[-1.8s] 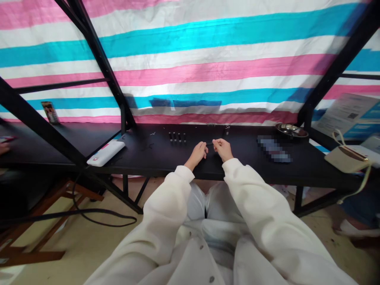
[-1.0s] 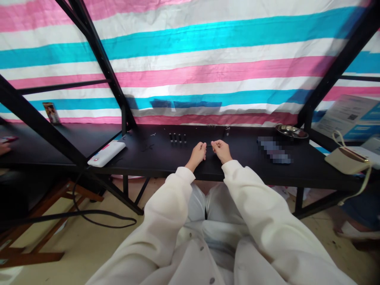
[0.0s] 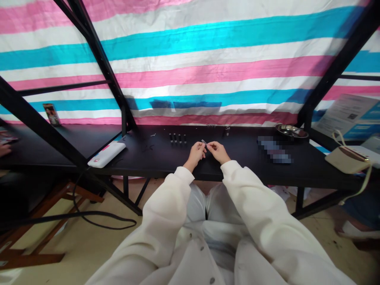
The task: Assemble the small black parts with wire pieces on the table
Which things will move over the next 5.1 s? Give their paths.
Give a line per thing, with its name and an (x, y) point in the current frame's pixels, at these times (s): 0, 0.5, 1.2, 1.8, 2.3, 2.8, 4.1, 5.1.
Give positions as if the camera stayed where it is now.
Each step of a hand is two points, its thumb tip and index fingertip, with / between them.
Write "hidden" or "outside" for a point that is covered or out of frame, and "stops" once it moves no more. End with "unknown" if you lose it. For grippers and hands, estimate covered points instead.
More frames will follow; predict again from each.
small black part with clear sleeve: (205, 143) (207, 146) (226, 135) (225, 135) (228, 136) hidden hidden hidden
small black part with clear sleeve: (185, 139) (185, 139) (185, 139) (185, 139) (185, 139) (185, 139) (208, 139) (206, 142)
left hand: (206, 144)/(205, 147) (206, 144)/(209, 148) (208, 151)/(210, 153) (209, 153)/(211, 155) (209, 153)/(211, 155) (209, 153)/(211, 155) (204, 137)/(204, 137) (208, 142)/(206, 144)
right hand: (206, 146)/(208, 147) (203, 152)/(209, 154) (225, 136)/(227, 138) (224, 135)/(225, 137) (226, 137)/(227, 138) unknown

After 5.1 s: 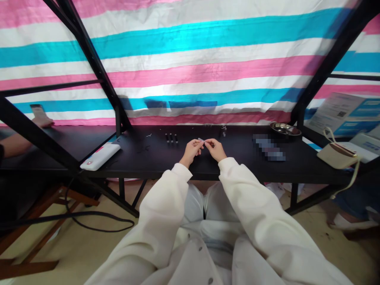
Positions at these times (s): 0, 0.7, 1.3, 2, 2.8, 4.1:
small black part with clear sleeve: (202, 142) (214, 136) (220, 135) (224, 136) hidden hidden
small black part with clear sleeve: (176, 139) (176, 139) (176, 139) (176, 139) (176, 138) (205, 142)
left hand: (204, 142)/(202, 144) (205, 144)/(203, 145) (203, 146)/(204, 147) (203, 146)/(204, 147) (186, 140)/(173, 136) (202, 141)/(202, 140)
right hand: (205, 143)/(205, 142) (210, 142)/(213, 143) (220, 137)/(220, 137) (223, 139)/(225, 138) (216, 143)/(215, 142) (209, 141)/(209, 142)

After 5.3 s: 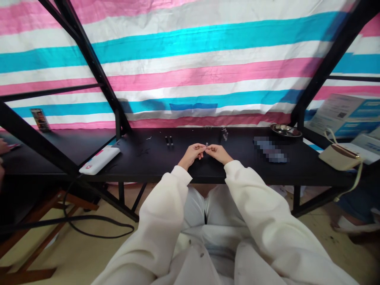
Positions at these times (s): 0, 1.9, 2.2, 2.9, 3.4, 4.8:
small black part with clear sleeve: (207, 146) (225, 141) (225, 140) hidden hidden hidden
small black part with clear sleeve: (171, 141) (171, 141) (171, 141) (171, 140) (196, 139) (206, 151)
left hand: (207, 148)/(205, 148) (199, 145)/(201, 147) (198, 145)/(199, 146) (173, 142)/(170, 133) (194, 139)/(193, 139) (207, 146)/(207, 151)
right hand: (205, 151)/(206, 152) (224, 143)/(226, 143) (223, 144)/(227, 142) (217, 146)/(216, 146) (212, 145)/(212, 143) (205, 156)/(208, 157)

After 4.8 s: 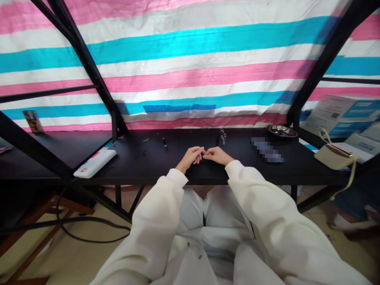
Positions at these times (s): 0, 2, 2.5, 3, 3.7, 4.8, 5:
small black part with clear sleeve: (204, 153) (223, 145) hidden hidden hidden hidden hidden
small black part with clear sleeve: (164, 143) (164, 143) (164, 143) (192, 142) (206, 143) (219, 147) (219, 145)
left hand: (204, 148)/(205, 153) (197, 147)/(197, 148) (170, 142)/(160, 140) (195, 142)/(194, 143) (198, 144)/(196, 147) (205, 150)/(207, 151) (206, 151)/(207, 153)
right hand: (203, 157)/(206, 158) (220, 148)/(223, 148) (208, 147)/(208, 150) (205, 147)/(205, 146) (210, 143)/(211, 145) (217, 147)/(218, 150) (217, 146)/(219, 149)

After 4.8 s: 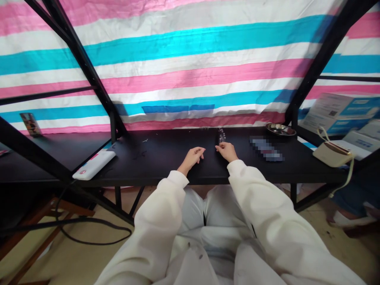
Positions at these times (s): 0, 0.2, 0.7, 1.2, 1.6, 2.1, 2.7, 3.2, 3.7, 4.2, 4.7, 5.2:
left hand: (205, 149)/(206, 151) (205, 150)/(206, 153) (205, 151)/(206, 154) (206, 152)/(206, 154) (206, 152)/(207, 154) (206, 152)/(207, 155) (207, 152)/(207, 155) (205, 155)/(206, 156) (210, 154)/(208, 152) (215, 152)/(216, 144) (216, 150)/(216, 145) (209, 145)/(209, 144)
right hand: (216, 146)/(217, 149) (216, 146)/(218, 149) (217, 147)/(218, 149) (223, 148)/(222, 148) (221, 148)/(223, 149) (222, 148)/(224, 148) (222, 148)/(224, 148) (224, 149)/(226, 148) (224, 149)/(226, 148) (223, 149)/(226, 148) (223, 148)/(225, 147) (223, 147)/(222, 147)

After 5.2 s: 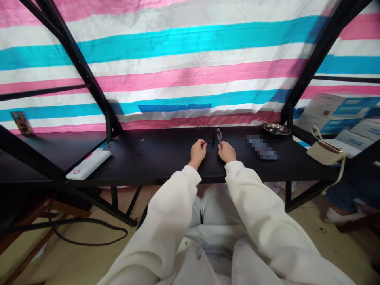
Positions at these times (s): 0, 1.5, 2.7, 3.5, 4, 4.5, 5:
thin black stick part: (208, 142) (209, 144) (194, 138) (186, 141) hidden hidden hidden
left hand: (206, 145)/(206, 144) (205, 145)/(207, 142) (198, 139)/(196, 140) (188, 139)/(186, 139) (197, 148)/(195, 146) (213, 143)/(215, 140) (207, 145)/(206, 142)
right hand: (219, 146)/(219, 147) (212, 147)/(211, 144) (212, 149)/(210, 144) (216, 147)/(213, 144) (221, 148)/(222, 147) (218, 145)/(220, 143) (218, 145)/(221, 143)

